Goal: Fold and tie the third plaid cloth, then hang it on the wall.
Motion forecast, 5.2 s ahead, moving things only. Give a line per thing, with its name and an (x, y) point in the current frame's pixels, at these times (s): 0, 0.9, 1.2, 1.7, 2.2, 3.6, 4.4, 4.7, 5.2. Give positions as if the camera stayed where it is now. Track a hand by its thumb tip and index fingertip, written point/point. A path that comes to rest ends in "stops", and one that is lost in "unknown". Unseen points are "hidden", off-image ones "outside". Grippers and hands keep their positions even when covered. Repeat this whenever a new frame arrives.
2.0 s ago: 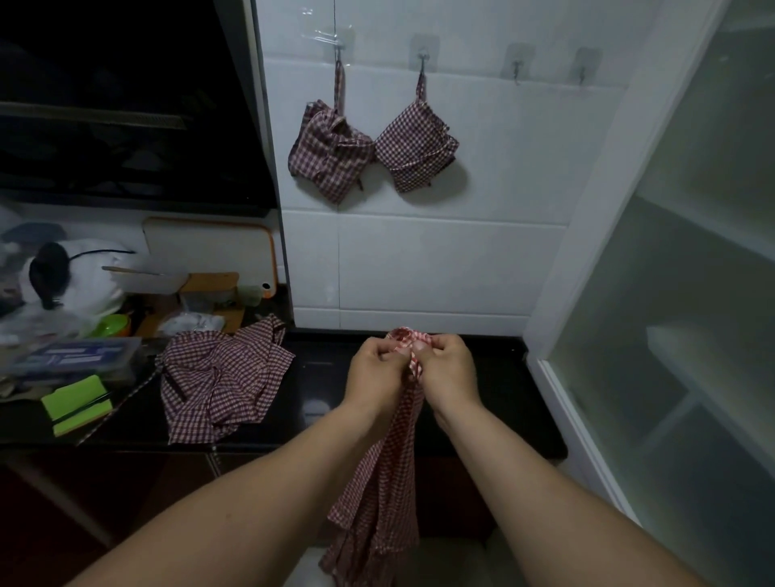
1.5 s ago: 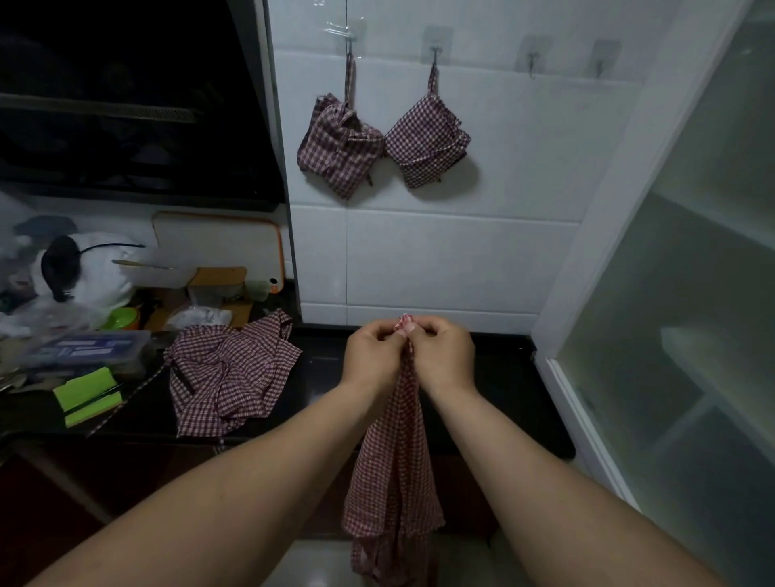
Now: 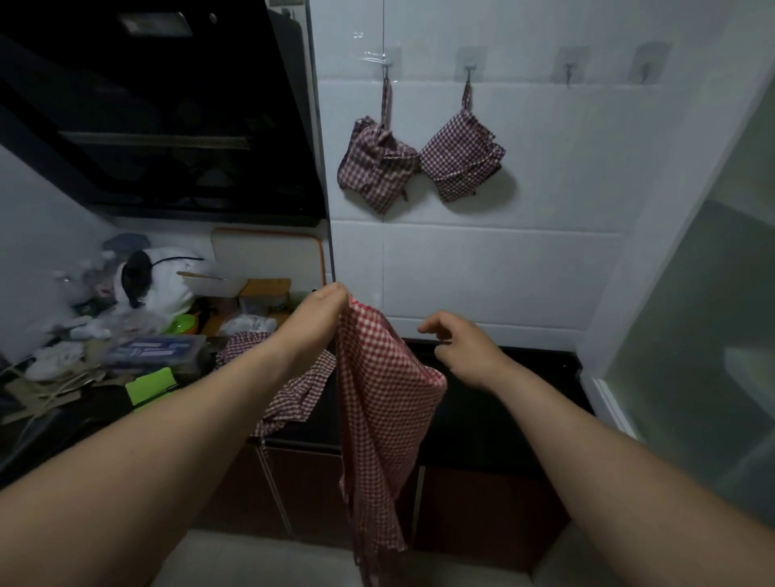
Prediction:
red and white checked apron: (381, 418) (279, 448) (294, 441) (380, 409) (400, 399) (401, 406) (413, 423) (417, 436) (395, 451)
left hand: (345, 299)/(352, 311) (244, 308)/(250, 322) (209, 317)/(221, 331) (268, 282)/(280, 287) (302, 261)/(312, 269) (315, 269)/(332, 282) (383, 293)/(391, 303) (419, 313)/(427, 317) (416, 314)/(420, 320)
right hand: (445, 356)/(421, 337) (331, 440)/(332, 447) (406, 395)/(413, 395) (492, 301)/(495, 308) (530, 277)/(520, 293) (525, 291)/(520, 308) (463, 293)/(467, 329) (432, 309)/(419, 326) (423, 306)/(404, 315)

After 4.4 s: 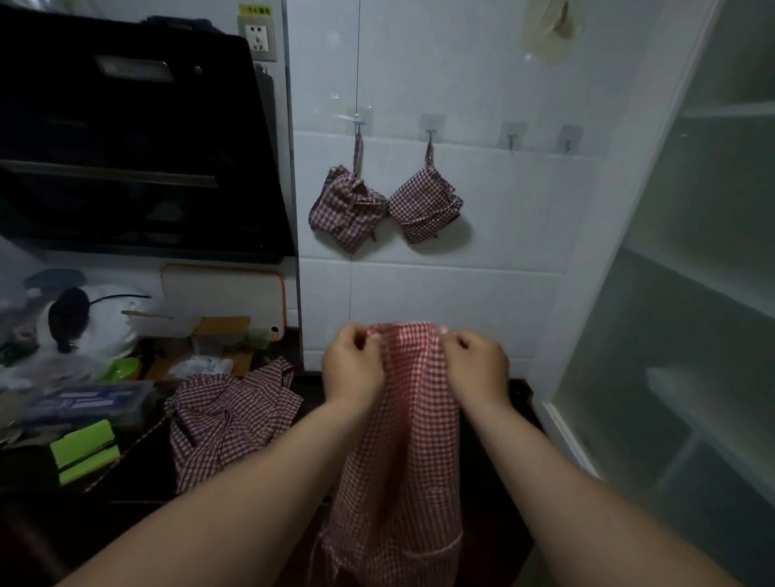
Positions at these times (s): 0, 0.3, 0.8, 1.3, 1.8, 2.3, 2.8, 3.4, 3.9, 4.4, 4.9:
red and white checked apron: (406, 454) (409, 467) (390, 483) (397, 450) (391, 443) (396, 423) (419, 427) (413, 427) (423, 425) (458, 371) (420, 376)
left hand: (371, 329)/(379, 338) (405, 347)/(413, 350) (404, 348)/(408, 354) (375, 352)/(348, 324) (398, 318)/(389, 327) (394, 304)/(385, 309) (400, 296)/(390, 302) (405, 307)/(415, 302) (435, 320)/(445, 312) (425, 436)/(431, 434) (362, 361)/(347, 369)
right hand: (444, 327)/(450, 360) (417, 343)/(404, 359) (410, 341)/(391, 349) (435, 324)/(423, 323) (468, 331)/(464, 328) (468, 313)/(466, 313) (469, 295)/(468, 296) (473, 304)/(470, 304) (458, 319)/(456, 316) (482, 235)/(484, 245) (528, 319)/(532, 333)

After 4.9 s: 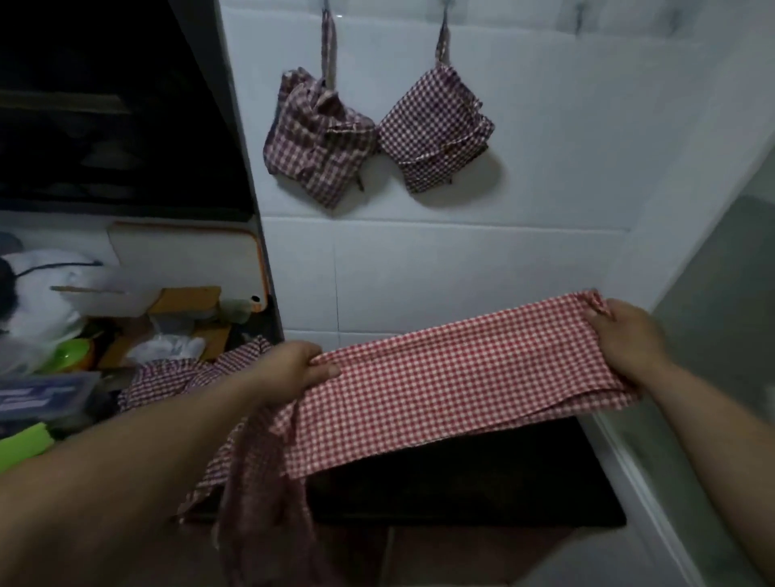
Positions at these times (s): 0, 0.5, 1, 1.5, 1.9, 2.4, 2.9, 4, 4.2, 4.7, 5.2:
red and white checked apron: (424, 387) (437, 423) (445, 418) (419, 403) (396, 401) (391, 403) (352, 399) (383, 387) (405, 398) (407, 405) (395, 407)
left hand: (343, 366)/(324, 376) (405, 421)/(411, 400) (425, 434)/(427, 410) (288, 455)/(268, 439) (237, 377)/(234, 374) (198, 376)/(190, 380) (192, 384)/(200, 381) (325, 345)/(337, 353) (304, 365)/(305, 371) (271, 398)/(265, 395) (276, 388)/(262, 401)
right hand: (584, 309)/(586, 327) (547, 397)/(548, 408) (475, 421)/(477, 400) (383, 426)/(385, 409) (380, 433)/(384, 419) (335, 416)/(334, 399) (265, 446)/(271, 447) (329, 353)/(317, 363) (345, 380)/(346, 387) (353, 400)/(343, 393) (309, 414)/(315, 390)

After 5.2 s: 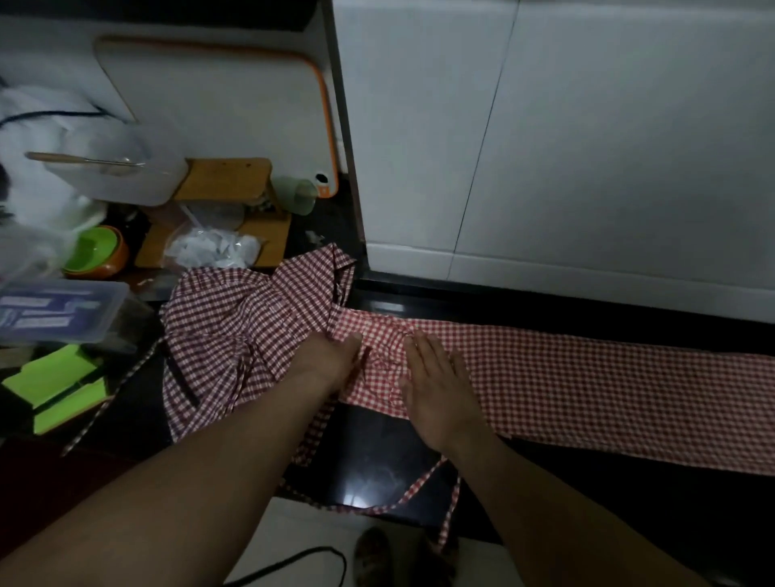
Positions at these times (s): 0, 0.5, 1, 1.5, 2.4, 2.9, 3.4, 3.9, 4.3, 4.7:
red and white checked apron: (539, 387) (598, 390) (600, 389) (641, 391) (647, 395) (682, 401) (677, 395) (675, 394) (640, 391) (591, 389)
left hand: (358, 332)/(338, 340) (479, 365)/(481, 353) (444, 367)/(430, 335) (470, 332)/(487, 328) (521, 366)/(503, 370) (574, 385)/(570, 347) (603, 408)/(574, 352) (567, 362)/(566, 348) (540, 377)/(498, 329) (413, 325)/(390, 329)
right hand: (405, 374)/(411, 335) (473, 329)/(453, 342) (473, 371)/(463, 352) (517, 351)/(504, 352) (530, 375)/(532, 386) (590, 370)/(581, 361) (605, 358)/(578, 361) (561, 356)/(541, 361) (522, 352)/(503, 357) (493, 359)/(487, 370)

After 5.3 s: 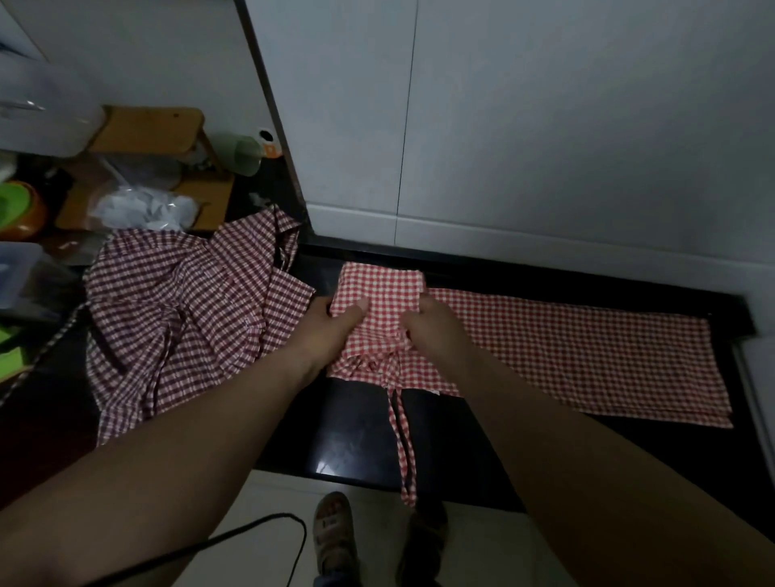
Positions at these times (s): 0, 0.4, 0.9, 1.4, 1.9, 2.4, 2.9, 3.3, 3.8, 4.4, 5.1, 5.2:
red and white checked apron: (515, 351) (531, 351) (526, 355) (566, 366) (593, 375) (609, 374) (566, 367) (547, 384) (573, 392) (572, 401) (610, 396) (605, 393)
left hand: (371, 301)/(349, 301) (396, 342)/(358, 312) (389, 329)/(394, 332) (448, 321)/(457, 292) (501, 342)/(513, 312) (540, 389)/(543, 340) (466, 359)/(465, 312) (440, 353)/(431, 348) (531, 384)/(534, 343) (522, 369)/(496, 324) (607, 404)/(600, 368) (610, 409)/(601, 361)
right hand: (406, 319)/(395, 322) (452, 326)/(468, 311) (420, 340)/(424, 325) (464, 346)/(454, 336) (513, 357)/(507, 351) (561, 360)/(560, 336) (484, 378)/(488, 364) (482, 368)/(479, 366) (583, 345)/(536, 355) (548, 407)/(541, 401) (653, 375)/(607, 377) (633, 382)/(616, 374)

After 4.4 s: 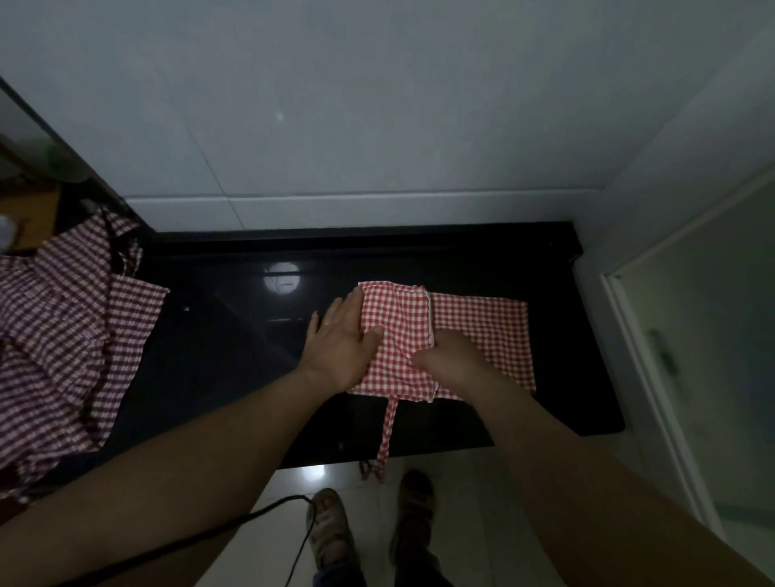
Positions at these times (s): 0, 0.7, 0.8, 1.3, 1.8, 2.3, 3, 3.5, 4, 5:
red and white checked apron: (430, 343) (458, 330) (456, 328) (457, 326) (440, 331) (383, 354) (361, 348) (372, 344) (379, 339) (375, 350)
left hand: (379, 323)/(355, 287) (453, 337)/(449, 308) (457, 341)/(449, 300) (481, 341)/(465, 292) (469, 343)/(442, 292) (428, 361)/(408, 312) (410, 349)/(422, 319) (445, 341)/(446, 357) (418, 360)/(420, 364) (373, 351)/(357, 303)
right hand: (410, 353)/(407, 349) (485, 302)/(457, 314) (475, 313)/(468, 310) (469, 312)/(494, 307) (487, 319)/(499, 316) (427, 357)/(437, 354) (450, 363)/(447, 371) (449, 361)/(438, 362) (407, 329)/(417, 343) (462, 322)/(470, 314)

